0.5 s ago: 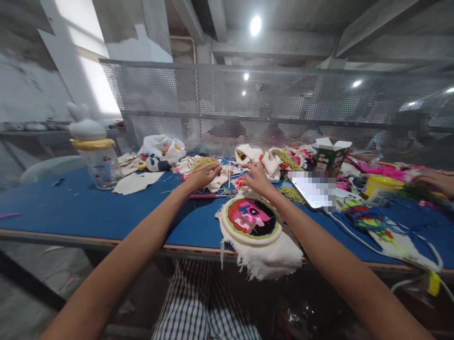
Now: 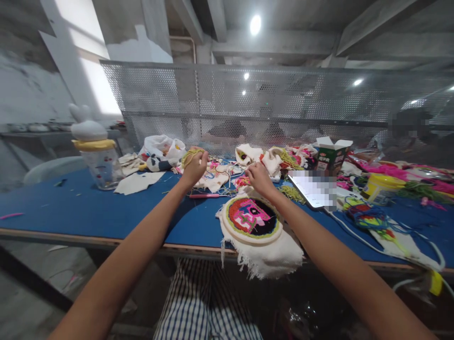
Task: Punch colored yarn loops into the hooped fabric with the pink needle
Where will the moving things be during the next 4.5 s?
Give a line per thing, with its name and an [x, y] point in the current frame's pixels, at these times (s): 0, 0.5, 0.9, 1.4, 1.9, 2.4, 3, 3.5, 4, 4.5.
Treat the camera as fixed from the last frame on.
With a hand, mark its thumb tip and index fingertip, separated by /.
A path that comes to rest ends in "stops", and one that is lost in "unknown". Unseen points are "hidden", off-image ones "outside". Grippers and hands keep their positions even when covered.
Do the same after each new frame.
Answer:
yellow-green yarn bundle: [192, 157] [167, 172] [202, 174] [216, 183] [194, 177] [176, 188] [168, 196] [171, 194] [170, 186] [170, 189]
right hand: [245, 170]/[246, 173] [248, 168]/[249, 169] [232, 177]/[234, 166] [229, 176]/[231, 178] [243, 167]/[242, 170] [253, 171]/[248, 169] [240, 168]/[237, 170] [239, 145]/[236, 154] [232, 129]/[229, 134] [224, 142]/[224, 145]

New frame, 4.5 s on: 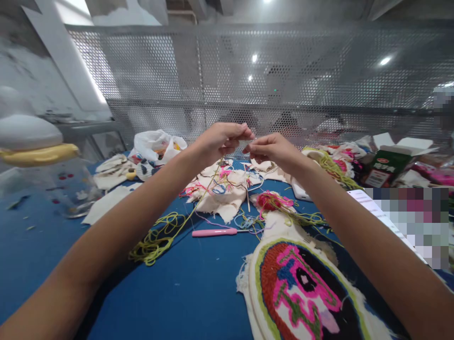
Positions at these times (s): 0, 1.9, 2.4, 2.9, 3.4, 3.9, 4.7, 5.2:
yellow-green yarn bundle: [159, 239] [165, 227] [169, 220] [170, 231] [174, 235] [181, 236] [172, 251] [178, 247]
left hand: [248, 127]/[250, 136] [184, 168]/[181, 168] [175, 180]/[170, 176] [167, 173]/[167, 174] [194, 170]/[197, 169] [213, 168]/[214, 166] [230, 191]/[235, 189] [234, 190]/[236, 182]
right hand: [246, 148]/[246, 153] [153, 211]/[162, 201] unknown

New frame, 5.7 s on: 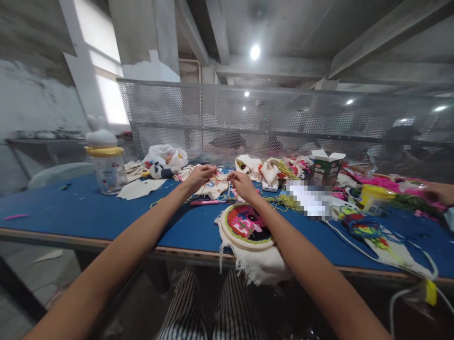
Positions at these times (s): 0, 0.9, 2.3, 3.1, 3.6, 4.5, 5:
left hand: [218, 169]/[215, 172] [213, 167]/[213, 166] [209, 161]/[207, 162] [210, 161]/[206, 164] [207, 160]/[206, 160] [208, 159]/[207, 158] [212, 161]/[211, 160]
right hand: [226, 176]/[226, 180] [228, 174]/[226, 177] [232, 176]/[231, 181] [235, 176]/[228, 173] [239, 173]/[233, 173] [230, 173]/[230, 176] [229, 175]/[227, 180]

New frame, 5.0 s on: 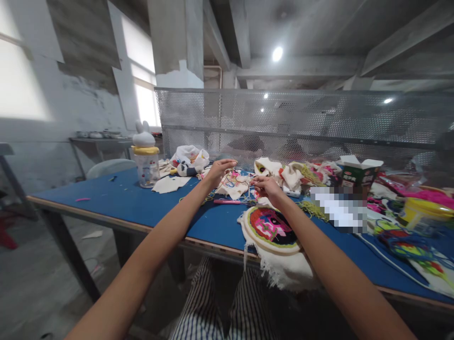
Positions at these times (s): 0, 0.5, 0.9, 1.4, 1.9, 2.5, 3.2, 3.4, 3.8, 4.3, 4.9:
pink punch needle: [227, 202] [227, 202] [227, 202] [227, 202] [227, 202] [227, 202] [224, 202] [222, 187] [217, 187] [224, 180] [229, 168]
yellow-green yarn bundle: [207, 198] [207, 198] [208, 199] [189, 200] [187, 200] [188, 200] [201, 199] stops
left hand: [236, 164]/[235, 163] [234, 160]/[233, 159] [233, 160]/[232, 160] [246, 168]/[245, 168] [245, 168]/[245, 167] [243, 166]/[243, 166] [230, 207]/[234, 203] [227, 190]/[232, 190] [221, 187]/[226, 187] [229, 184]/[226, 189] [226, 159]/[230, 167]
right hand: [251, 178]/[249, 183] [249, 181]/[250, 188] [249, 181]/[249, 187] [256, 178]/[253, 178] [249, 181]/[252, 180] [250, 180]/[252, 180] [258, 180]/[259, 180] [259, 181]/[261, 180] [263, 178]/[263, 178] [261, 179]/[262, 180] [257, 181]/[259, 181]

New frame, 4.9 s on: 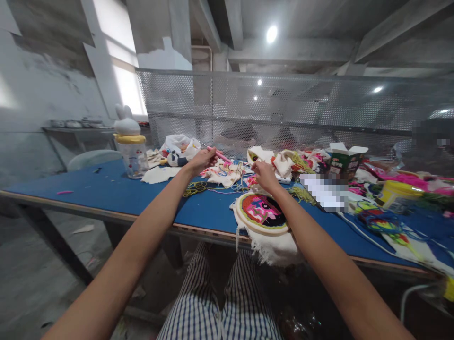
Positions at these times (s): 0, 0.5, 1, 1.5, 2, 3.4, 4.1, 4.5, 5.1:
pink punch needle: [221, 156] [229, 159] [234, 157] [270, 137] [280, 135] [259, 135] [264, 137] [261, 137] [259, 140]
left hand: [218, 146]/[222, 155] [227, 153]/[231, 158] [239, 157]/[240, 161] [272, 147]/[270, 151] [279, 147]/[278, 150] [269, 144]/[264, 144] [269, 146]/[269, 150] [269, 148]/[264, 150] [268, 149]/[267, 148]
right hand: [249, 169]/[251, 168] [248, 169]/[249, 169] [243, 164]/[242, 165] [263, 155]/[260, 157] [270, 162]/[268, 163] [273, 164]/[266, 163] [269, 165]/[262, 163] [271, 165]/[264, 163] [273, 165]/[266, 163]

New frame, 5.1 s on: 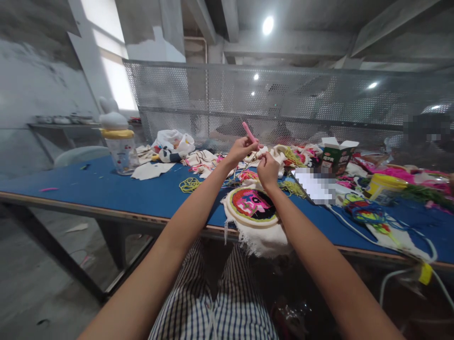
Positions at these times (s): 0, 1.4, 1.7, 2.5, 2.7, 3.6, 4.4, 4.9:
pink punch needle: [249, 133] [247, 137] [245, 136] [246, 139] [248, 141] [254, 144] [249, 141] [251, 144]
left hand: [259, 143]/[258, 142] [258, 146]/[255, 147] [255, 145]/[253, 146] [257, 149]/[257, 151] [258, 149]/[257, 153] [262, 156]/[259, 161] [257, 151]/[258, 153] [259, 155]/[259, 158]
right hand: [264, 159]/[257, 157] [260, 158]/[255, 158] [257, 163]/[251, 162] [253, 159]/[254, 162] [256, 159]/[253, 161] [251, 161]/[253, 162] [252, 166]/[255, 167] [252, 166]/[254, 166]

